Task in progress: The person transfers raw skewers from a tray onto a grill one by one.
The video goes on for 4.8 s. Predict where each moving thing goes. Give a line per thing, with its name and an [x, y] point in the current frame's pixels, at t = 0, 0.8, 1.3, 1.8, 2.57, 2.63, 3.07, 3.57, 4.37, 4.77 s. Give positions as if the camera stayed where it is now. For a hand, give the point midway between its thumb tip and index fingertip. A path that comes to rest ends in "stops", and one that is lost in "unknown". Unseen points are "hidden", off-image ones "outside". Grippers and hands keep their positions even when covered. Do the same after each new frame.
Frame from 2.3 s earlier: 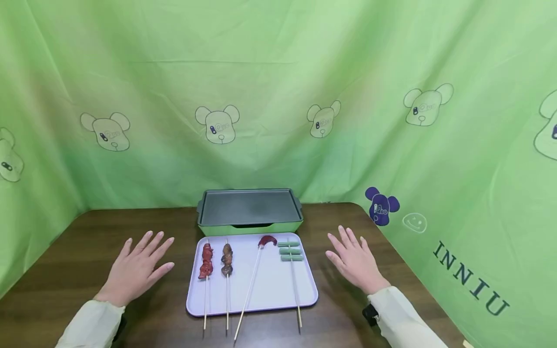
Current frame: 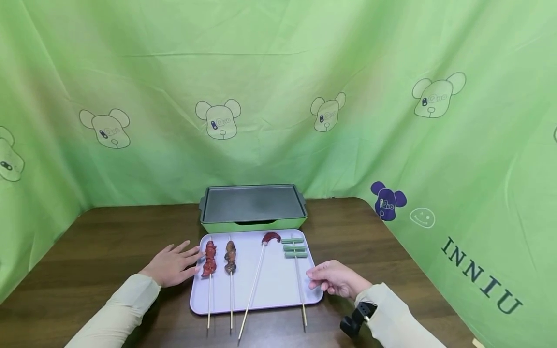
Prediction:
green vegetable skewer: [295, 255] [295, 255] [295, 255] [295, 254] [295, 257] [295, 257] [290, 254] [291, 250] [293, 232] [294, 228]
right hand: [321, 278] [321, 295] [319, 315] [312, 317] [314, 321] [314, 322] [314, 322] [314, 318] [312, 302] [313, 294]

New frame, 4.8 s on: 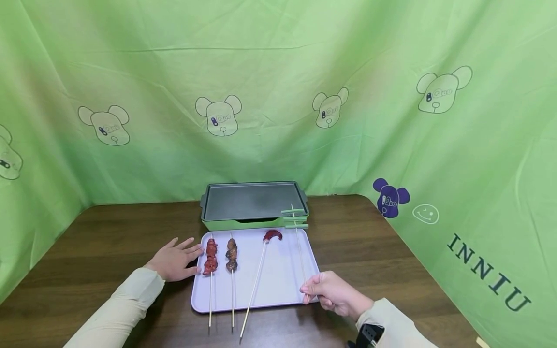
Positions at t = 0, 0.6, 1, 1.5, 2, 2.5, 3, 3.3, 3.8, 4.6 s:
green vegetable skewer: [296, 226] [289, 218] [290, 211] [291, 203] [292, 196] [290, 188] [290, 189] [290, 189] [287, 193] [287, 198]
right hand: [316, 293] [314, 273] [313, 266] [313, 259] [311, 249] [309, 239] [307, 232] stops

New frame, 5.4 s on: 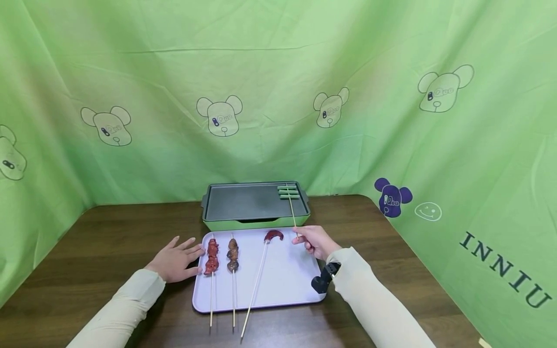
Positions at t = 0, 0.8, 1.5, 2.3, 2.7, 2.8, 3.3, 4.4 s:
right hand: [307, 231] [311, 242] [289, 277] [271, 291] [270, 291] [269, 291] [278, 283] [284, 286]

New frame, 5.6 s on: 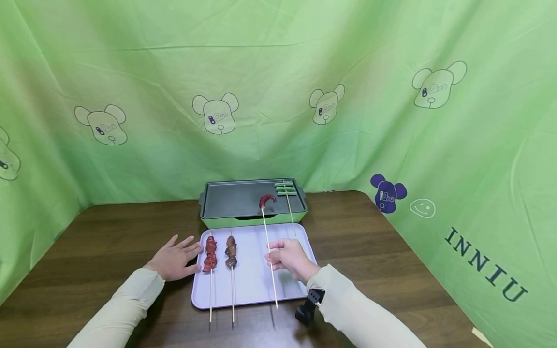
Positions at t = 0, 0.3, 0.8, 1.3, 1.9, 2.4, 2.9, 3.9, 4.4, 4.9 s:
curved red tentacle skewer: [265, 218] [261, 210] [263, 193] [264, 190] [261, 193] stops
right hand: [281, 253] [275, 241] [276, 221] [277, 217] [275, 218] [275, 219] [276, 217] [273, 215] [268, 224] [263, 243]

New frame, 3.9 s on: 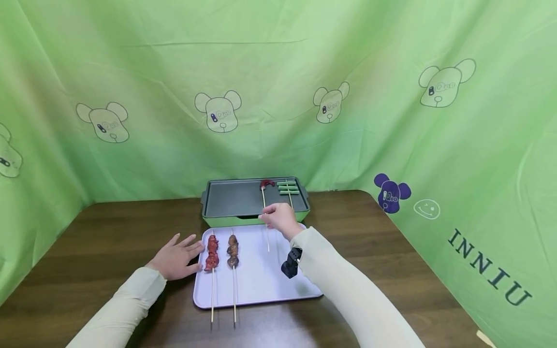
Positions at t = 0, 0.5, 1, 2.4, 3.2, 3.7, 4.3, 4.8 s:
right hand: [275, 215] [270, 223] [265, 243] [250, 281] [250, 310] [245, 300] [244, 301] [246, 305]

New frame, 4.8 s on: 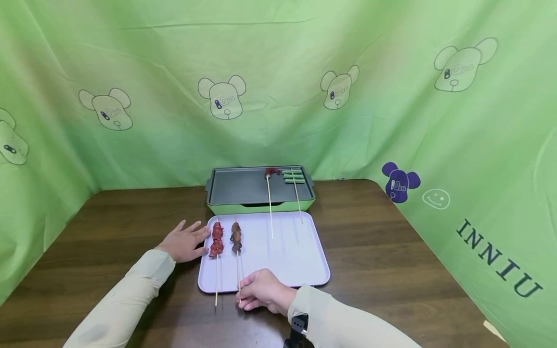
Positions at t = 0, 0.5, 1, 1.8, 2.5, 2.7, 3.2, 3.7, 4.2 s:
brown meat skewer: [237, 247] [238, 252] [242, 245] [244, 231] [247, 208] [250, 202] [248, 191] [249, 182] [251, 184]
right hand: [251, 293] [256, 301] [262, 296] [265, 286] [265, 261] [265, 253] [261, 240] [259, 226] [258, 227]

